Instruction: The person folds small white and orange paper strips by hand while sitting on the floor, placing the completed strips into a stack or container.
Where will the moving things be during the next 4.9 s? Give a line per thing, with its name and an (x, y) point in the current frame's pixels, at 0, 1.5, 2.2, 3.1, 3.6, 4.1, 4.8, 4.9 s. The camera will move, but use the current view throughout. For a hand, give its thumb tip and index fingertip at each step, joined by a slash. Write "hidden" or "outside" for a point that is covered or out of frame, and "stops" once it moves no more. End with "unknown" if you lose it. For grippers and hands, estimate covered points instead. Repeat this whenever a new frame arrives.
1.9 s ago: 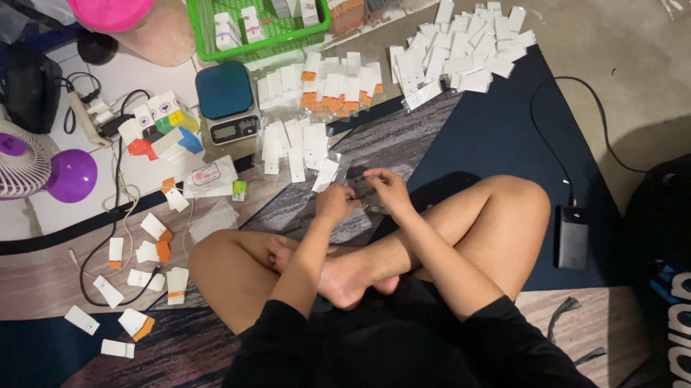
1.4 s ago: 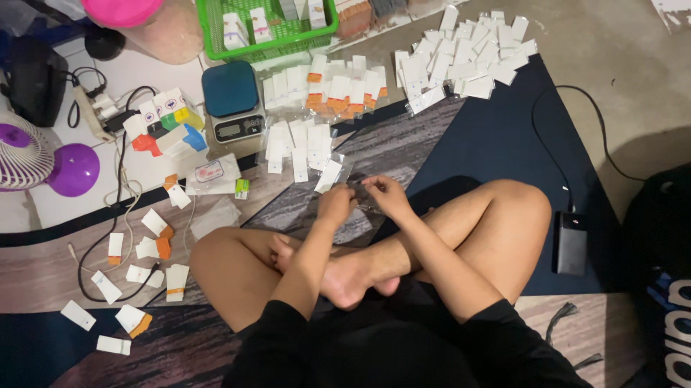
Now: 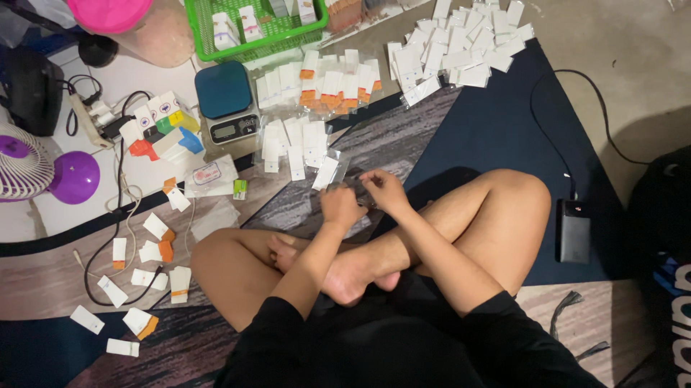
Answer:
small metal stapler with pink tips: (363, 200) (363, 196) (359, 190) (356, 192) (356, 192) (363, 195) (361, 188) (362, 186)
left hand: (367, 205)/(352, 198) (358, 192)/(355, 189) (356, 186)/(353, 181) (362, 192)/(351, 182) (349, 186)/(349, 183) (353, 186)/(351, 181) (359, 188)/(355, 178) (365, 187)/(365, 177)
right hand: (364, 180)/(361, 177) (369, 200)/(367, 201) (367, 194)/(364, 190) (369, 194)/(365, 193) (367, 192)/(361, 181) (381, 186)/(376, 174) (366, 177)/(365, 180) (363, 175)/(362, 181)

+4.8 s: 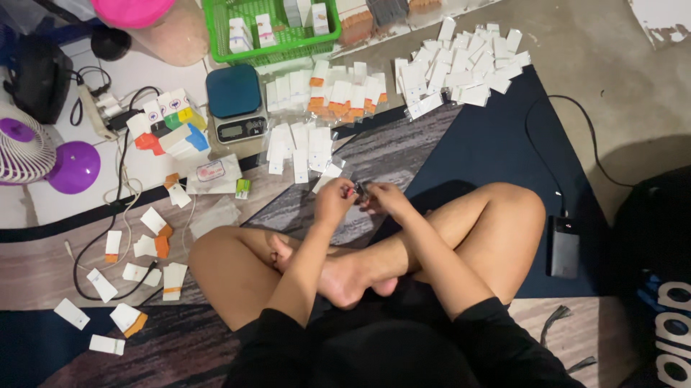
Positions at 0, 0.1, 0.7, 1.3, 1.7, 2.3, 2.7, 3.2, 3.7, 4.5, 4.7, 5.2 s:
small metal stapler with pink tips: (361, 194) (362, 192) (364, 180) (373, 213) stops
white paper strip in clear sleeve: (329, 176) (329, 176) (331, 175) (344, 173) (326, 189) (353, 192) (357, 190) (361, 194) (366, 206) (360, 194) (365, 191) (360, 181)
left hand: (356, 196)/(353, 186) (363, 196)/(363, 186) (330, 185)/(317, 171) (351, 187)/(341, 177) (350, 185)/(343, 183) (331, 187)/(328, 187) (333, 188)/(333, 189) (349, 191)/(346, 186) (350, 200)/(348, 193) (351, 197)/(332, 164) (367, 188)/(363, 209) (342, 171)/(341, 173)
right hand: (363, 186)/(362, 189) (361, 184)/(359, 190) (367, 190)/(367, 175) (380, 177)/(380, 164) (361, 190)/(358, 179) (372, 192)/(369, 187) (369, 184)/(366, 182) (370, 186)/(368, 182) (384, 201)/(375, 191) (384, 203)/(384, 196) (377, 199)/(382, 161) (371, 197)/(366, 195)

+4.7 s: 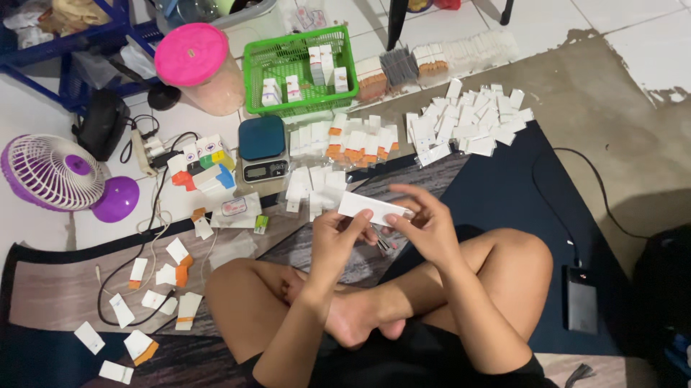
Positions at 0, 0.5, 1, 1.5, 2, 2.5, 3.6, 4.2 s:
small metal stapler with pink tips: (383, 245) (383, 245) (383, 245) hidden hidden hidden (384, 217) (443, 200)
white paper strip in clear sleeve: (374, 210) (373, 202) (370, 203) (387, 233) (387, 240) (382, 229) (346, 223) (377, 235)
left hand: (376, 209)/(372, 228) (355, 196)/(354, 198) (363, 197)/(358, 194) (385, 212)/(385, 206) (382, 220)/(384, 223) (387, 215)/(381, 213) (348, 212)/(343, 211) (381, 224)/(376, 220)
right hand: (386, 220)/(390, 187) (381, 221)/(376, 219) (385, 234)/(386, 205) (388, 211)/(389, 205) (391, 220)/(396, 210) (389, 207)/(398, 198) (372, 208)/(371, 210) (471, 184)/(444, 182)

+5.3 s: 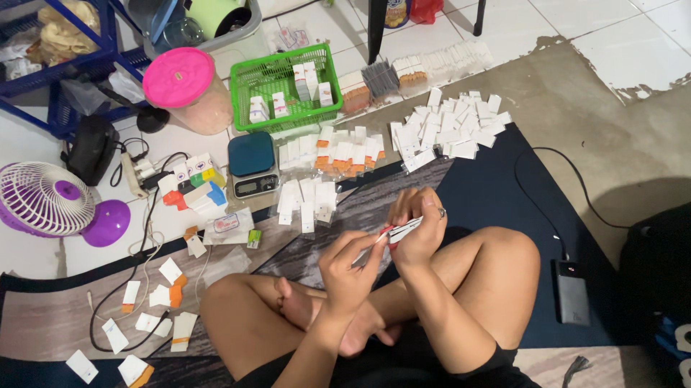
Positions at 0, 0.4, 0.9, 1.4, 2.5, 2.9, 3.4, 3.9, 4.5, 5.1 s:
small metal stapler with pink tips: (405, 228) (413, 216) (433, 214) (382, 235) (377, 247) stops
white paper strip in clear sleeve: (370, 247) (381, 246) (390, 177) (415, 159) hidden hidden hidden hidden hidden hidden
white paper strip in clear sleeve: (308, 218) (308, 218) (308, 218) (304, 216) (326, 199) (343, 211) (353, 208) (362, 217) (362, 244) (354, 221)
left hand: (386, 237)/(382, 237) (380, 254)/(377, 248) (399, 188)/(387, 174) (324, 211)/(307, 203) (346, 192)/(337, 188) (356, 200)/(352, 196) (335, 207)/(336, 206) (358, 216)/(355, 208) (353, 244)/(357, 242) (362, 230)/(341, 192)
right hand: (428, 196)/(414, 220) (426, 185)/(417, 209) (448, 193)/(439, 206) (371, 228)/(377, 227) (349, 210)/(349, 194) (361, 206)/(361, 203) (370, 205)/(372, 201) (375, 214)/(375, 207) (398, 242)/(379, 240) (384, 235)/(379, 228)

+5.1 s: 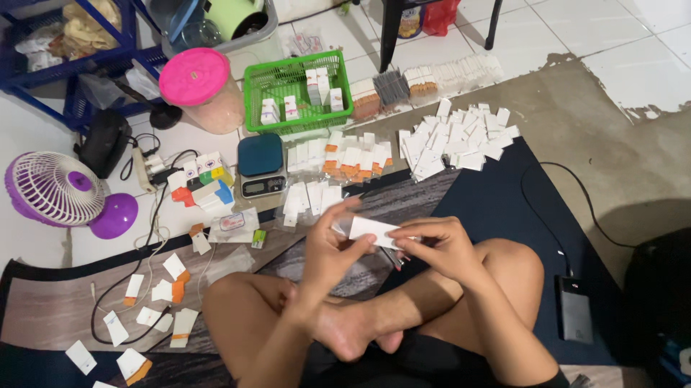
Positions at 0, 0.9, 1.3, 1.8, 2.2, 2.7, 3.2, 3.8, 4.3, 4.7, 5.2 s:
small metal stapler with pink tips: (397, 257) (397, 257) (397, 257) (397, 257) (397, 257) (397, 257) (384, 250) (405, 212) (402, 233) (409, 228) (441, 225)
white paper strip in clear sleeve: (373, 232) (370, 219) (371, 222) (379, 243) (383, 252) (378, 243) (364, 237) (365, 236) (370, 241) (378, 245) (377, 225)
left hand: (374, 240)/(355, 201) (346, 212)/(349, 211) (361, 213)/(358, 210) (380, 226)/(378, 220) (382, 235)/(380, 239) (382, 228)/(378, 225) (369, 224)/(366, 222) (368, 231)/(364, 230) (383, 234)/(381, 234) (390, 240)/(386, 236) (386, 234)/(375, 227)
right hand: (396, 246)/(392, 239) (378, 238)/(375, 238) (384, 250)/(386, 216) (382, 224)/(384, 220) (386, 237)/(389, 234) (387, 224)/(398, 213) (376, 269)/(390, 253) (422, 174)/(412, 192) (427, 199)/(409, 215) (431, 194)/(413, 215) (462, 205)/(447, 219)

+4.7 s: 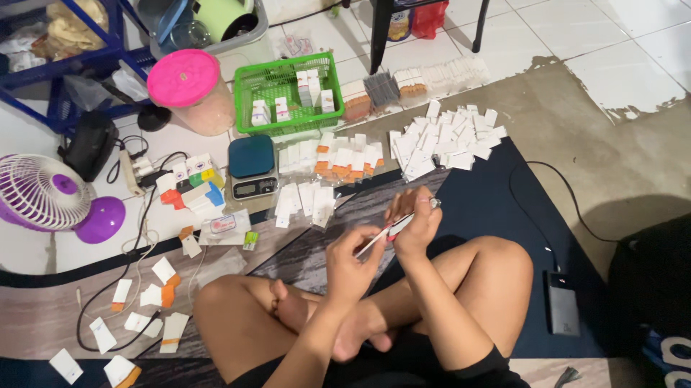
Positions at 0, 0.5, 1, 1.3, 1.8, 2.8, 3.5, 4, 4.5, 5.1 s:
small metal stapler with pink tips: (405, 221) (435, 222) (384, 240) (364, 244) (364, 252) (364, 252) (364, 252) (364, 252) (364, 252) hidden
white paper strip in clear sleeve: (373, 242) (371, 225) (417, 170) (417, 170) hidden hidden hidden hidden hidden hidden
white paper strip in clear sleeve: hidden hidden hidden (306, 202) (309, 208) (356, 216) (370, 235) (368, 248) (362, 225) (353, 226)
left hand: (384, 237)/(381, 233) (379, 234)/(369, 226) (336, 205)/(322, 197) (315, 209)/(308, 203) (324, 204)/(315, 205) (334, 211)/(335, 213) (351, 231)/(352, 223) (355, 261)/(360, 246) (366, 228)/(365, 248) (328, 218)/(330, 212)
right hand: (425, 191)/(407, 212) (454, 203)/(440, 217) (374, 237)/(380, 236) (369, 249)/(372, 238) (364, 230)/(363, 222) (374, 210)/(372, 205) (393, 229)/(380, 221) (401, 256)/(384, 245) (374, 238)/(372, 210) (360, 245)/(358, 243)

